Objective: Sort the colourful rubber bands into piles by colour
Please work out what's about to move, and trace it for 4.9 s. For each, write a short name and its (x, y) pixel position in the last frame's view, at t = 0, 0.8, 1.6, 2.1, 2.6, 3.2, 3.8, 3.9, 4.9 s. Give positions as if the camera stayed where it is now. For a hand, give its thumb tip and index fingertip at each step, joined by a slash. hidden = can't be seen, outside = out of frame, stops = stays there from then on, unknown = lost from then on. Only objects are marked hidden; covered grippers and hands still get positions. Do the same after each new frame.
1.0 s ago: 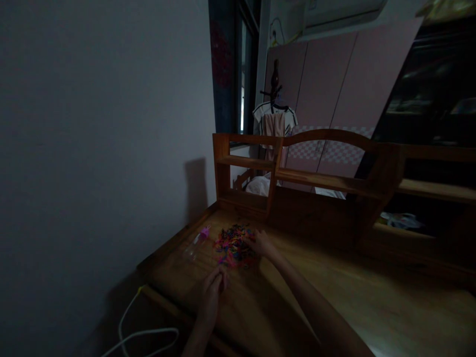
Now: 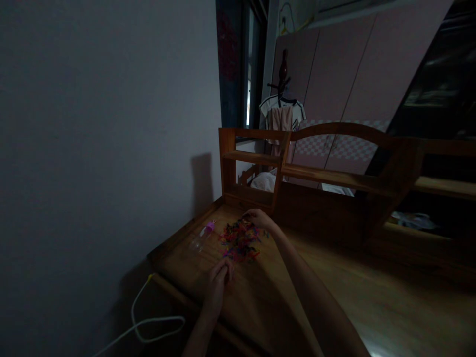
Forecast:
right hand: (249, 220)/(242, 217) (241, 247)/(235, 231) (253, 231)/(254, 230) (245, 229)/(243, 223) (253, 247)/(244, 243) (249, 237)/(244, 233) (280, 236)/(274, 233) (282, 237)/(278, 235) (304, 238)/(301, 235)

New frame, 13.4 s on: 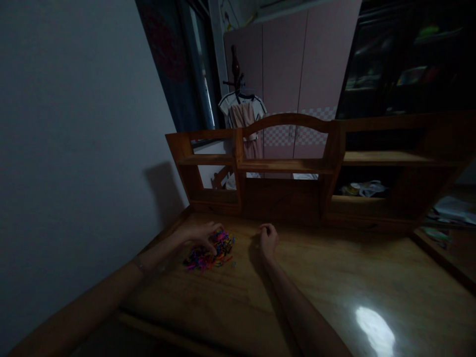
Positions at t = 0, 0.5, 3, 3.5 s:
left hand: (213, 255)/(223, 230) (221, 236)/(214, 240) (203, 235)/(199, 237) (200, 238)/(203, 236)
right hand: (265, 230)/(261, 228) (265, 229)/(261, 229) (211, 230)/(206, 224) (211, 229)/(208, 225)

